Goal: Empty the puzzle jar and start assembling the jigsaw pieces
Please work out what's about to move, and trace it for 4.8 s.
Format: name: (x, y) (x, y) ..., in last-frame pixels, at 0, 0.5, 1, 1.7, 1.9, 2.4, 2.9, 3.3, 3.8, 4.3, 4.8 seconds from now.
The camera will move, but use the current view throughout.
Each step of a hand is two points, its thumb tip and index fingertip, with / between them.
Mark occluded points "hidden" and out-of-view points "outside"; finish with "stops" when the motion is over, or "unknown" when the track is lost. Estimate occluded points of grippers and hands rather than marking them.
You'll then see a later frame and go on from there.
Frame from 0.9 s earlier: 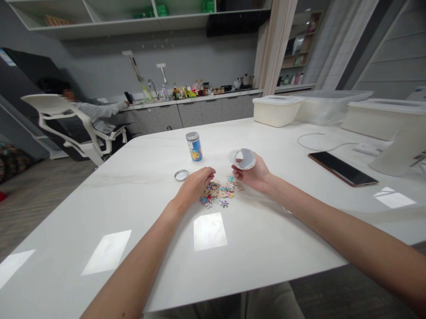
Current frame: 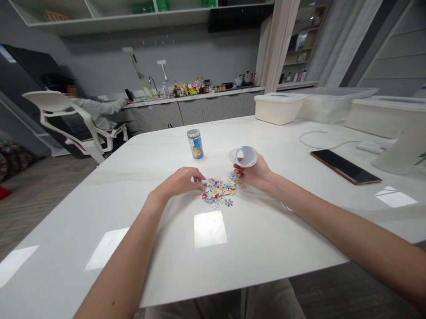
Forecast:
clear plastic puzzle jar: (244, 157) (241, 158) (239, 159) (236, 158) (225, 158) (227, 158) (207, 180) (201, 170) (200, 170) (212, 172) (238, 154)
silver jar lid: (194, 178) (196, 171) (218, 170) (218, 170) (218, 170) (218, 170) (220, 169) (221, 168) (244, 159) (252, 159) (252, 159)
blue puzzle jar with lid: (195, 144) (195, 144) (195, 144) (155, 161) (150, 163) (157, 156) stops
left hand: (203, 185)/(202, 183) (197, 177)/(200, 178) (199, 157)/(183, 150) (166, 165)/(157, 162) (162, 168)/(155, 167) (168, 164)/(146, 151) (213, 186)/(210, 166) (208, 179)/(200, 168) (207, 179)/(198, 172) (217, 186)/(208, 172) (199, 190)/(203, 189)
right hand: (242, 154)/(239, 159) (242, 154)/(237, 160) (241, 152)/(235, 158) (240, 153)/(235, 159) (236, 153)/(233, 160) (233, 157)/(227, 164) (219, 165)/(214, 175) (226, 178)/(219, 175) (238, 163)/(238, 158) (209, 191)/(210, 176) (234, 162)/(239, 153)

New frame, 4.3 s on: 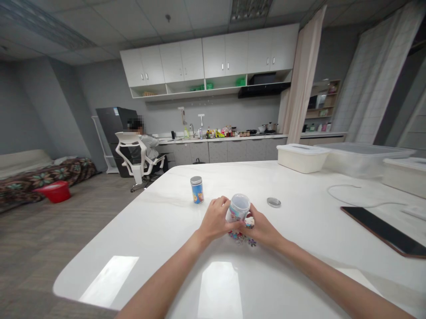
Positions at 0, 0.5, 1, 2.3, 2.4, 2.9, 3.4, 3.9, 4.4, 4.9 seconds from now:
clear plastic puzzle jar: (239, 208) (262, 195) stops
left hand: (243, 221)/(235, 207) (225, 223)/(228, 223) (219, 227)/(218, 222) (223, 221)/(228, 224) (224, 221)/(228, 223) (222, 223)/(226, 224) (222, 220)/(225, 223) (225, 220)/(227, 221) (228, 220)/(228, 219) (230, 225)/(232, 226)
right hand: (235, 225)/(237, 211) (258, 202)/(263, 194) (260, 201)/(267, 190) (242, 231)/(232, 222) (242, 231)/(233, 224) (244, 228)/(239, 226) (249, 227)/(243, 228) (249, 225)/(243, 227) (249, 218)/(242, 218) (261, 198)/(258, 186)

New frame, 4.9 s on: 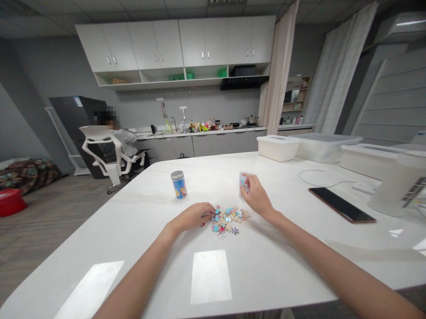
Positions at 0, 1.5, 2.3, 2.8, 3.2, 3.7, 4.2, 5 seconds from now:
clear plastic puzzle jar: (245, 185) (223, 201) (226, 203) (226, 198) stops
left hand: (213, 216)/(216, 217) (214, 214)/(218, 213) (216, 209)/(217, 204) (217, 209)/(220, 195) (217, 212)/(220, 196) (221, 214)/(223, 194) (223, 210)/(223, 195) (223, 205)/(224, 198)
right hand: (242, 187)/(239, 177) (233, 207)/(218, 196) (233, 207)/(218, 200) (232, 204)/(221, 192) stops

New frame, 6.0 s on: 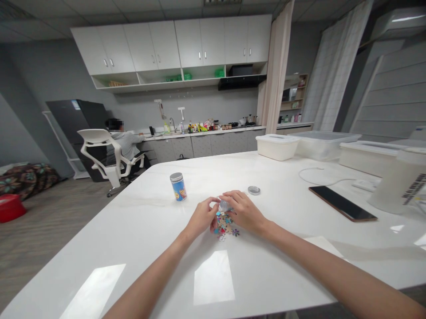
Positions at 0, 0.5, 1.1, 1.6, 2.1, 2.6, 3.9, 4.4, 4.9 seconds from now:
clear plastic puzzle jar: (226, 205) (228, 204) (224, 201) (227, 206) (226, 210) (225, 208) (259, 182) stops
cartoon picture sheet: hidden hidden hidden hidden hidden (219, 210) (215, 199) (213, 197) (224, 197)
left hand: (220, 203)/(222, 203) (221, 208)/(223, 211) (218, 205)/(216, 210) (219, 209)/(221, 209) (219, 215)/(223, 215) (209, 214)/(218, 215) (203, 196)/(201, 202) (203, 195)/(201, 198) (208, 197)/(203, 197)
right hand: (231, 208)/(219, 200) (229, 210)/(216, 203) (227, 207)/(217, 196) (224, 213)/(218, 199) (222, 219)/(216, 204) (223, 217)/(216, 202) (254, 179)/(260, 168) (251, 178)/(261, 159) (224, 206)/(225, 188)

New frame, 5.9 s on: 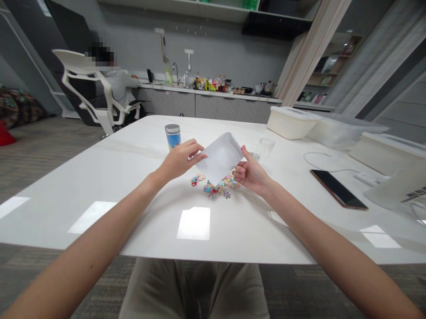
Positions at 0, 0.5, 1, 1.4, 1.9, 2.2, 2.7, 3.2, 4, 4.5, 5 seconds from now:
left hand: (206, 155)/(202, 156) (207, 152)/(206, 156) (208, 153)/(200, 152) (210, 159)/(204, 158) (208, 158)/(203, 152) (202, 148)/(196, 147) (212, 166)/(212, 160) (213, 165)/(215, 158) (208, 162)/(202, 163) (210, 163)/(208, 159) (209, 163)/(206, 161)
right hand: (244, 142)/(246, 165) (239, 146)/(239, 165) (239, 151)/(224, 151) (236, 152)/(234, 155) (240, 151)/(241, 146) (237, 154)/(244, 152) (236, 153)/(235, 156) (231, 161)/(236, 162) (230, 157)/(230, 159) (227, 159)/(228, 164) (226, 158)/(226, 166)

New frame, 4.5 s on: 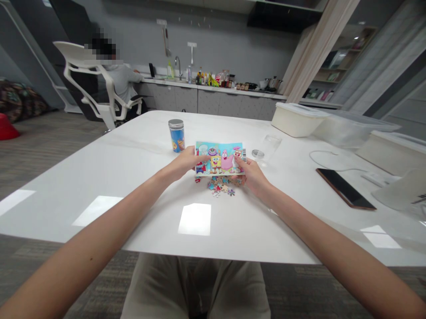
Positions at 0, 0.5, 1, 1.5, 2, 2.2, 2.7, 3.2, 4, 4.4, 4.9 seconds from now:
pile of jigsaw pieces: (220, 184) (220, 184) (220, 184) (220, 184) (220, 184) (220, 184) (217, 178) (220, 175) (226, 177) (231, 177) (229, 174)
cartoon picture sheet: (220, 159) (220, 159) (220, 158) (220, 158) (207, 148) (189, 150) (165, 175) (171, 178) (163, 175) stops
left hand: (214, 159)/(212, 156) (213, 160)/(210, 157) (217, 155)/(214, 156) (216, 159)/(214, 155) (206, 147)/(202, 143) (187, 150)/(183, 147) (166, 172)/(151, 167) (175, 181)/(180, 173) (200, 178)/(199, 180) (211, 181)/(213, 178) (211, 177)/(210, 177)
right hand: (232, 155)/(232, 161) (230, 154)/(230, 163) (235, 152)/(230, 159) (233, 152)/(232, 160) (234, 154)/(228, 156) (221, 173)/(217, 164) (216, 188)/(209, 176) (217, 187)/(209, 171) (222, 179)/(226, 164) (216, 189)/(218, 167) (223, 179)/(217, 175)

